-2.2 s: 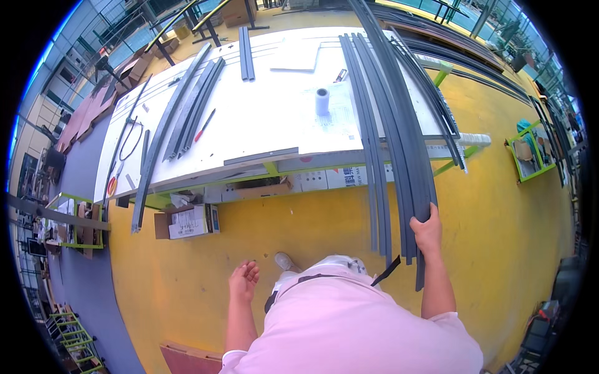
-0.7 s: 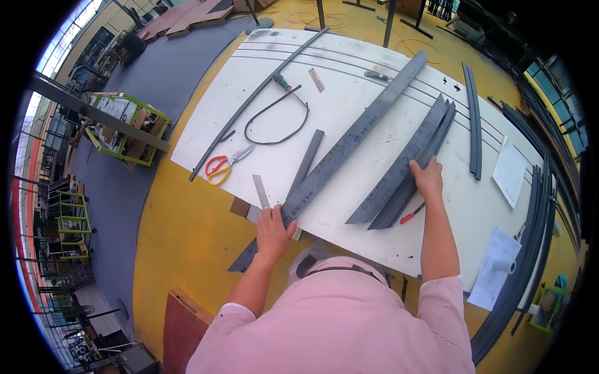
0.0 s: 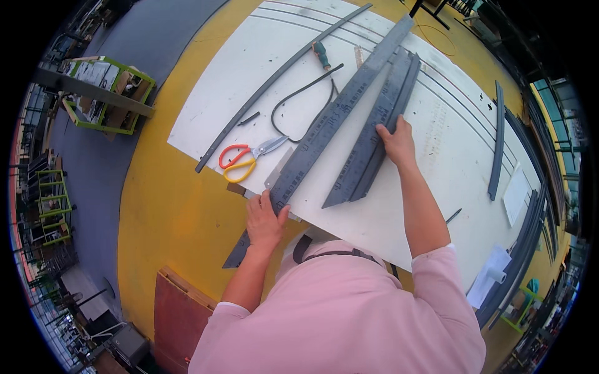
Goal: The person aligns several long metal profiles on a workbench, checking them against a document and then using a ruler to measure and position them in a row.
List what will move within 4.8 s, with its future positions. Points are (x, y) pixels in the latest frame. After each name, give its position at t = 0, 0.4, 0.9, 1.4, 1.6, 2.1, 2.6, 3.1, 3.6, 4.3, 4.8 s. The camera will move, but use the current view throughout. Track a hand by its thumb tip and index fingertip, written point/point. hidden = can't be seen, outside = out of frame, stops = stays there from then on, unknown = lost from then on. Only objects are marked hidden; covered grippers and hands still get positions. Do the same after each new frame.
long flat gray metal strip: (328, 123) (298, 97) (293, 73) (287, 85) (290, 92) stops
bunch of short mitred gray strips: (376, 131) (325, 96) (312, 90) stops
pair of short gray profiles: (499, 140) (499, 140) (499, 140) (496, 145) (485, 138) (370, 111) (342, 86) (339, 102) stops
black marker pen: (452, 217) (452, 217) (452, 217) (452, 217) (452, 217) (452, 217) (446, 217) (433, 213) (437, 239) (455, 251) (448, 252)
red marker cap: (435, 230) (435, 230) (435, 230) (435, 230) (435, 230) (435, 230) (428, 230) hidden hidden (428, 235) (417, 232)
red and yellow scissors: (247, 158) (238, 162) (233, 160) stops
left hand: (287, 208)/(266, 191) (258, 191)/(239, 175) (250, 182)/(230, 168) (254, 181)/(237, 167) (293, 176)/(281, 158) (356, 155)/(342, 132) (319, 137)/(316, 116) (413, 231)/(414, 218) (413, 245)/(415, 237) (414, 247)/(417, 238) (409, 238)/(413, 229)
right hand: (379, 125)/(402, 115) (316, 105)/(344, 90) (375, 101)/(382, 91) (477, 176)/(488, 172) (449, 169)/(462, 162) (352, 188)/(359, 169) (440, 217)/(443, 223) (424, 217)/(418, 217) (426, 244)/(433, 245) (448, 244)/(449, 243) (443, 243)/(444, 246)

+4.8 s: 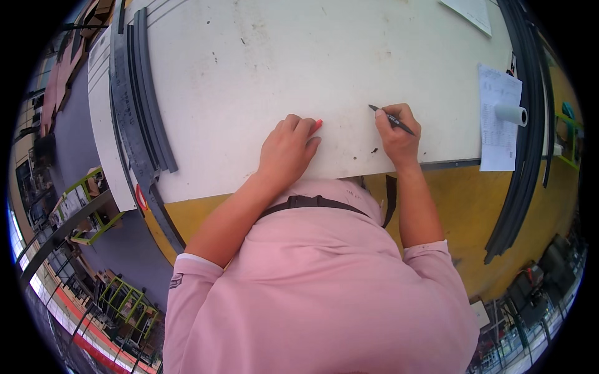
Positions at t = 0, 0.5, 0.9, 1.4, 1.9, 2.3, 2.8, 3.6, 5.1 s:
black marker pen: (393, 121) (395, 123) (372, 146) (356, 153) (317, 173) (318, 169) (322, 166) (227, 140) (175, 135)
red marker cap: (317, 125) (316, 126) (318, 141) (292, 128) (289, 147) (288, 145) (281, 148) hidden (181, 158)
left hand: (314, 140)/(311, 126) (312, 134)/(307, 126) (315, 146)/(310, 138) (297, 133)/(301, 120) (283, 127)/(292, 125) (281, 126)/(290, 127) (274, 130)/(280, 129) (237, 152)/(234, 147) (479, 118)/(470, 95)
right hand: (380, 112)/(386, 114) (383, 115)/(388, 118) (353, 145)/(359, 143) (341, 148)/(347, 145) (316, 166)/(319, 161) (314, 159)/(320, 152) (313, 156)/(323, 153) (251, 154)/(262, 135) (483, 166)/(481, 161)

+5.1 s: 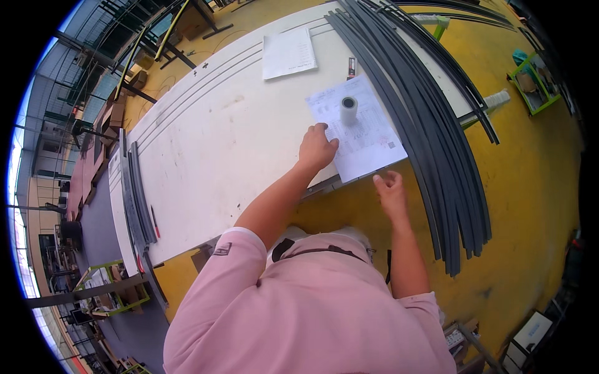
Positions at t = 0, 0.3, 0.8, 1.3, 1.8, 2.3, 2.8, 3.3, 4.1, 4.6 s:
stapled printed document: (356, 129) (350, 129) (332, 130) (311, 133) (300, 133) stops
roll of clear film: (348, 111) (348, 111) (365, 110) (360, 132) (367, 129) (363, 124) stops
left hand: (335, 141)/(323, 129) (334, 149)/(326, 132) (315, 157)/(319, 142) (287, 143)/(279, 141) (281, 148)/(283, 150) (274, 150)/(276, 151) stops
right hand: (376, 179)/(383, 176) (368, 151)/(387, 131) (359, 120)/(375, 110) (352, 144)/(368, 136) (359, 139)/(373, 128) (373, 152)/(382, 149) (348, 155)/(357, 158) stops

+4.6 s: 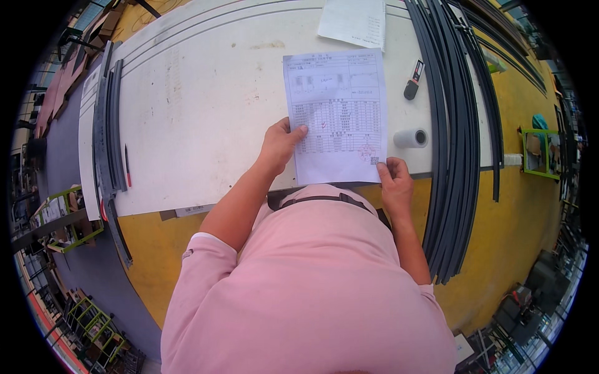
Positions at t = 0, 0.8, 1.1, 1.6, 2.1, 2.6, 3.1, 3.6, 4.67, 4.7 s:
stapled printed document: (337, 116) (338, 118) (337, 119) (338, 119) (339, 119) (338, 118) (338, 118) (320, 101) (303, 85) (303, 84)
left hand: (305, 126)/(305, 122) (305, 128)/(306, 123) (305, 128)/(306, 124) (306, 128)/(307, 123) (305, 128)/(307, 122) (305, 128)/(307, 122) (305, 129)/(307, 123) (286, 119)/(298, 111) unknown
right hand: (380, 164)/(384, 163) (380, 165)/(384, 163) (380, 165)/(383, 164) (379, 165)/(382, 165) (379, 166)/(382, 165) (379, 165)/(382, 166) (379, 166)/(382, 166) (330, 198)/(331, 191) (308, 187)/(309, 179) (308, 186)/(309, 178)

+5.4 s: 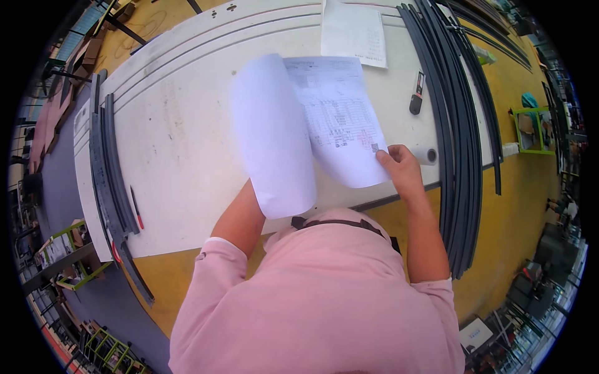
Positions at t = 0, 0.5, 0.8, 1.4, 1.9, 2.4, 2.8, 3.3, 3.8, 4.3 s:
stapled printed document: (328, 123) (329, 123) (328, 123) (330, 118) (326, 119) (342, 122) (348, 125) (352, 128) (351, 134) (332, 148)
right hand: (379, 152)/(385, 150) (396, 166)/(388, 151) (383, 184)/(373, 172) (379, 185)/(365, 171) (378, 181)/(371, 175) (393, 155)/(398, 140) (392, 158)/(398, 144) (402, 160)/(406, 145) (411, 158)/(379, 152) (367, 183)/(363, 183)

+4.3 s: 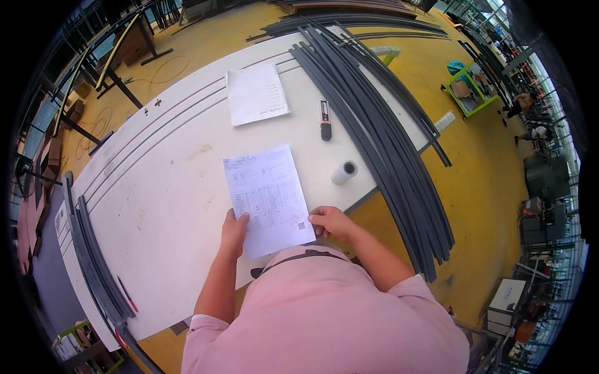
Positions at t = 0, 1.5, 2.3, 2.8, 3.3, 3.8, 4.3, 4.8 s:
stapled printed document: (269, 200) (267, 167) (249, 164) (253, 160) stops
left hand: (245, 215)/(244, 210) (260, 219)/(258, 213) (248, 210)/(243, 206) stops
right hand: (308, 218)/(308, 219) (413, 245)/(423, 235) (408, 258)/(421, 247) stops

